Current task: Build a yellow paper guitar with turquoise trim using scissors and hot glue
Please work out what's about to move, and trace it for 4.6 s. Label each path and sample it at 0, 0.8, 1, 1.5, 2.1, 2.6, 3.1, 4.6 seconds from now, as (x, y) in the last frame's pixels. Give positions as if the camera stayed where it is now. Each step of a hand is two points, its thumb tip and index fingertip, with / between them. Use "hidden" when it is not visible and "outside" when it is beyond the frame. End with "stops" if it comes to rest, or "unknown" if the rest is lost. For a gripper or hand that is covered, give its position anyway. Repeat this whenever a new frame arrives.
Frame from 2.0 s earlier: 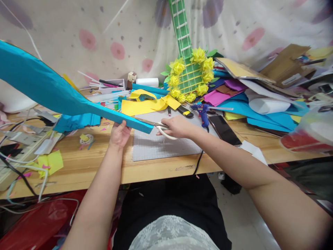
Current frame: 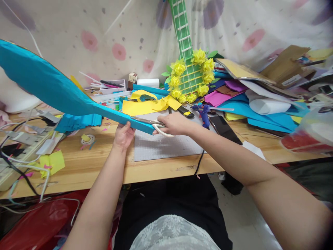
yellow and turquoise paper guitar: (57, 91) (55, 92) (55, 89) (60, 90) (62, 91) (62, 93) (64, 94) (77, 93)
white-handled scissors: (155, 125) (156, 125) (157, 124) (152, 123) (153, 123) (152, 123) (152, 123) (146, 119)
left hand: (131, 119)/(129, 117) (131, 119)/(129, 116) (133, 120)/(130, 116) (138, 121)/(135, 114) (138, 122)/(136, 115) (136, 122)/(135, 115) (136, 121)/(135, 115) (139, 118)/(138, 112)
right hand: (153, 134)/(162, 125) (153, 133)/(162, 125) (154, 133)/(163, 125) (148, 132)/(157, 122) (150, 132)/(159, 124) (149, 131)/(159, 124) (150, 132)/(159, 123) (143, 125)/(153, 118)

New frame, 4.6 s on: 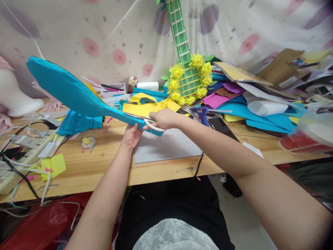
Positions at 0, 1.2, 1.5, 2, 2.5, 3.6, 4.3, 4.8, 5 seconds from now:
yellow and turquoise paper guitar: (80, 97) (78, 95) (77, 94) (78, 94) (76, 95) (75, 97) (72, 96) (70, 96) (69, 97)
left hand: (139, 121)/(138, 114) (142, 122)/(139, 114) (144, 125)/(141, 119) (144, 125)/(143, 121) (145, 125)/(142, 119) (144, 124)/(142, 121) (145, 126)/(144, 122) stops

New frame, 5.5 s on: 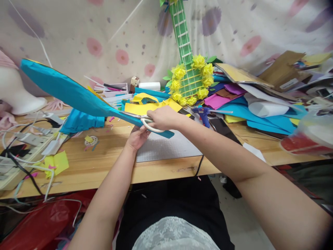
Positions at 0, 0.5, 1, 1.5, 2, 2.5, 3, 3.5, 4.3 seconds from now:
yellow and turquoise paper guitar: (79, 98) (81, 98) (83, 98) (82, 97) (79, 101) (69, 100) (68, 92) (61, 92) (96, 133)
white-handled scissors: (144, 120) (143, 120) (144, 121) (145, 122) (143, 122) (166, 112) (175, 118) (179, 120) (179, 120)
left hand: (146, 126)/(147, 123) (147, 125)/(147, 122) (147, 126)/(147, 123) (147, 127)/(148, 125) (148, 128)/(148, 126) (147, 129)/(143, 125) (148, 130)/(146, 126) (147, 128)/(145, 123) (144, 121)/(142, 117)
right hand: (144, 126)/(151, 119) (143, 126)/(151, 119) (143, 127)/(151, 122) (142, 128)/(151, 122) (142, 128)/(150, 123) (159, 111)/(164, 121) (172, 121)/(176, 117) (155, 136)/(153, 131) (167, 126)/(167, 115)

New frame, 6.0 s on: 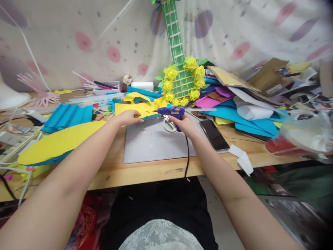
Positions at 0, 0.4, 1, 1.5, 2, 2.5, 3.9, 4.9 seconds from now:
yellow and turquoise paper guitar: (70, 139) (79, 140) stops
blue hot glue gun: (174, 114) (169, 118) (180, 116) (185, 114) (193, 114) (190, 114) (173, 117) (177, 116)
yellow paper scrap: (160, 103) (160, 103) (160, 103) (160, 103) (160, 103) (160, 103) (152, 107) (124, 93)
left hand: (143, 120)/(140, 116) (146, 121)/(142, 114) (140, 113)/(139, 116) (139, 120)/(138, 122) (144, 114)/(142, 112) (148, 109)/(145, 107) (147, 117)/(151, 114) (121, 94)/(120, 88)
right hand: (168, 116)/(171, 121) (165, 121)/(166, 123) (176, 116)/(176, 123) (180, 114)/(180, 119) (188, 111)/(189, 116) (184, 112)/(185, 117) (167, 119)/(167, 123) (172, 118)/(174, 119)

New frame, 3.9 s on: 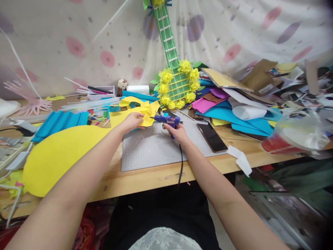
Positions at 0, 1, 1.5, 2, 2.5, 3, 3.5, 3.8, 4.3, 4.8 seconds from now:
yellow and turquoise paper guitar: (73, 150) (73, 150) (73, 150) (73, 150) (74, 148) (59, 146) (58, 148) stops
blue hot glue gun: (170, 121) (174, 119) (172, 120) (172, 120) (163, 127) (168, 125) (162, 127) (161, 127) (159, 127) (158, 127)
yellow paper scrap: (149, 112) (120, 99) (111, 103) (101, 107) (91, 112) stops
left hand: (144, 122)/(148, 119) (117, 100)/(115, 94) unknown
right hand: (164, 124)/(165, 127) (170, 123)/(171, 122) (168, 124)/(169, 124) (168, 123)/(169, 123) (159, 131)/(161, 128) (162, 129)/(164, 130) (157, 131)/(159, 127) stops

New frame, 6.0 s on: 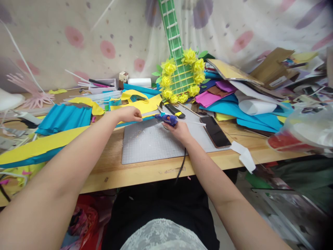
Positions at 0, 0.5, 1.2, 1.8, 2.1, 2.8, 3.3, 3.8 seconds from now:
yellow and turquoise paper guitar: (58, 142) (58, 143) (56, 143) (56, 143) (56, 143) (60, 142) (63, 141) (70, 145)
blue hot glue gun: (168, 119) (170, 119) (174, 118) (175, 117) (175, 117) (173, 119) (185, 113) (201, 114)
left hand: (142, 121)/(141, 120) (142, 120)/(140, 120) (142, 121)/(141, 119) (141, 121)/(140, 120) (141, 121)/(140, 120) (141, 122)/(139, 119) (140, 123)/(138, 119) (140, 129)/(140, 116)
right hand: (162, 123)/(165, 120) (165, 123)/(166, 118) (168, 121)/(170, 118) (170, 121)/(174, 120) (170, 121)/(173, 121) (168, 122)/(171, 122) (181, 112)/(180, 120) (193, 113)/(193, 118)

